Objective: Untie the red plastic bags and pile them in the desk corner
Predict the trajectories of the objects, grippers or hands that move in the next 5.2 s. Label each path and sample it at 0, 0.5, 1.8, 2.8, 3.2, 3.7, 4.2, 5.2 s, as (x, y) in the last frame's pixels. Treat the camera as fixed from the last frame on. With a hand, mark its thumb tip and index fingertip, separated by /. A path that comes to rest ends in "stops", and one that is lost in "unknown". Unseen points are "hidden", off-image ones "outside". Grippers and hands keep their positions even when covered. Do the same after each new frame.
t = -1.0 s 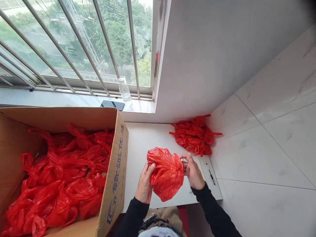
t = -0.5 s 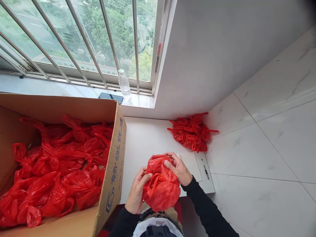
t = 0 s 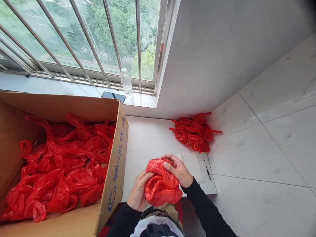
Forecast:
red plastic bag: (162, 182) (159, 183) (153, 175) (163, 175) (154, 179) (158, 174) (163, 185) (158, 178)
left hand: (156, 172)/(157, 169) (156, 173)/(158, 169) (152, 180)/(149, 164) (148, 181)/(147, 175) (142, 174)/(144, 174) (149, 177)/(150, 179) (157, 175)/(155, 177) (149, 174)/(150, 168)
right hand: (164, 165)/(161, 160) (167, 162)/(163, 154) (159, 175)/(160, 158) (160, 176)/(162, 165) (154, 183)/(149, 172) (160, 178)/(157, 161) (164, 175)/(160, 163) (170, 171)/(168, 178)

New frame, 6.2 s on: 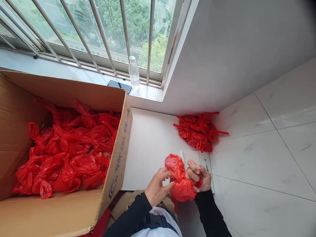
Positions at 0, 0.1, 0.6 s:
red plastic bag: (180, 179) (179, 180) (168, 169)
left hand: (175, 183)/(175, 184) (174, 179)/(174, 181) (162, 163)/(162, 167)
right hand: (198, 165)/(197, 174) (198, 164)/(197, 173) (177, 168)/(176, 163)

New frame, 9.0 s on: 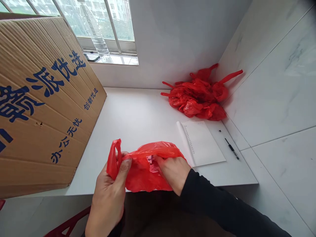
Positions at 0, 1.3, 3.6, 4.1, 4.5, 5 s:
red plastic bag: (148, 167) (145, 174) (153, 174) (153, 176) (126, 167) (86, 156)
right hand: (166, 168)/(159, 162) (156, 167)/(152, 159) (164, 162)/(154, 154) (179, 163)/(171, 163) (169, 149)/(164, 155) (149, 82)/(146, 100)

